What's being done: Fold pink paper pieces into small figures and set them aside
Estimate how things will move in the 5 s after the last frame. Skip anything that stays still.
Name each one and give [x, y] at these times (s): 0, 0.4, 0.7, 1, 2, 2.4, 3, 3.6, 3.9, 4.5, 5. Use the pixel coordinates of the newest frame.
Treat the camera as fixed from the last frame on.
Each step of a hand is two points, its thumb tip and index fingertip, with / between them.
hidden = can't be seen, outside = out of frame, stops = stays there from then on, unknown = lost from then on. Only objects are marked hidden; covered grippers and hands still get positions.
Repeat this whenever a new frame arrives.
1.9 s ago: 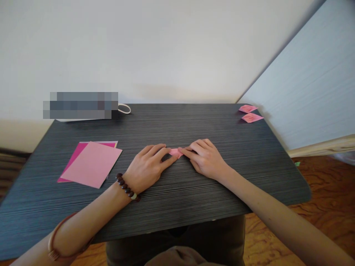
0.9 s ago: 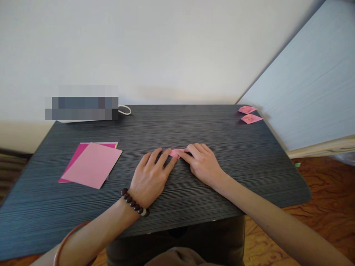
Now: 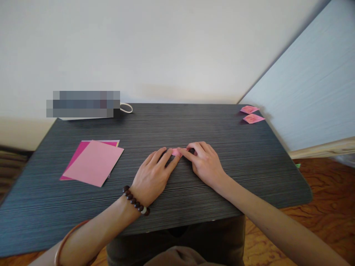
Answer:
folded pink origami paper: [176, 152] [177, 152] [178, 152] [179, 152] [179, 151] [180, 151] [179, 150] [176, 143] [175, 137] [172, 141] [172, 142]
left hand: [167, 167]/[180, 155] [168, 165]/[181, 155] [167, 167]/[181, 156] [169, 166]/[182, 154] [170, 165]/[181, 153] [170, 165]/[182, 153] [170, 165]/[183, 153] [173, 145]/[173, 138] [169, 143]/[175, 131] [172, 139]/[173, 141] [170, 138]/[172, 140]
right hand: [191, 155]/[178, 150] [190, 155]/[178, 151] [191, 156]/[180, 151] [194, 154]/[184, 151] [195, 153]/[185, 149] [195, 154]/[185, 150] [195, 154]/[186, 150] [182, 145]/[179, 139] [180, 140]/[178, 135] [178, 143]/[175, 141] [181, 139]/[178, 141]

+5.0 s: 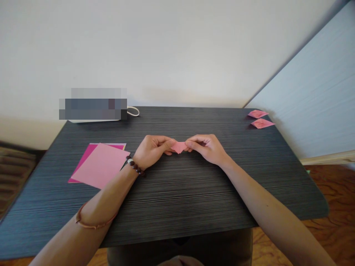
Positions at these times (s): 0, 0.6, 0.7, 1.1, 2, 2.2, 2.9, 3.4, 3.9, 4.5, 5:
folded pink origami paper: [179, 147] [175, 135] [175, 136] [177, 142] [178, 143] [178, 144] [178, 146] [178, 146] [176, 146] [176, 145] [179, 144]
left hand: [177, 142]/[179, 145] [175, 135]/[180, 137] [175, 135]/[180, 137] [180, 140]/[183, 137] [178, 144]/[179, 136] [177, 144]/[178, 136] [177, 146]/[178, 141] [176, 147]/[180, 139] [175, 146]/[178, 138] [175, 147]/[179, 139] [177, 147]/[179, 134]
right hand: [188, 144]/[184, 146] [186, 145]/[180, 143] [183, 147]/[180, 143] [183, 148]/[180, 138] [183, 147]/[180, 140] [183, 146]/[180, 140] [183, 146]/[185, 150] [182, 148]/[186, 152] [182, 148]/[186, 154] [181, 149]/[185, 154] [185, 146]/[189, 152]

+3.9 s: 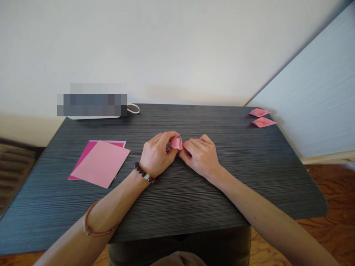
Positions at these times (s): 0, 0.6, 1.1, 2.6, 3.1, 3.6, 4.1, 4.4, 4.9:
left hand: [175, 144]/[179, 136] [176, 145]/[179, 137] [178, 145]/[180, 132] [183, 144]/[184, 146] [182, 141]/[183, 142] [185, 149]/[181, 150] [187, 151]/[187, 152] [188, 151]/[186, 152] [182, 141]/[182, 149]
right hand: [183, 146]/[186, 153] [182, 147]/[186, 153] [186, 145]/[190, 150] [186, 143]/[187, 145] [187, 141]/[186, 144] [185, 142]/[183, 145] [184, 142]/[180, 145] [184, 142]/[181, 144] [186, 141]/[183, 144]

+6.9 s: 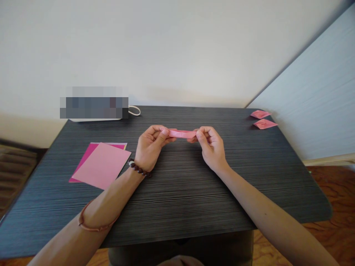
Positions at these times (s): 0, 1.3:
folded pink origami paper: [182, 134] [178, 144]
left hand: [168, 130]/[167, 132] [183, 147]/[177, 137]
right hand: [200, 133]/[198, 134] [185, 146]/[187, 141]

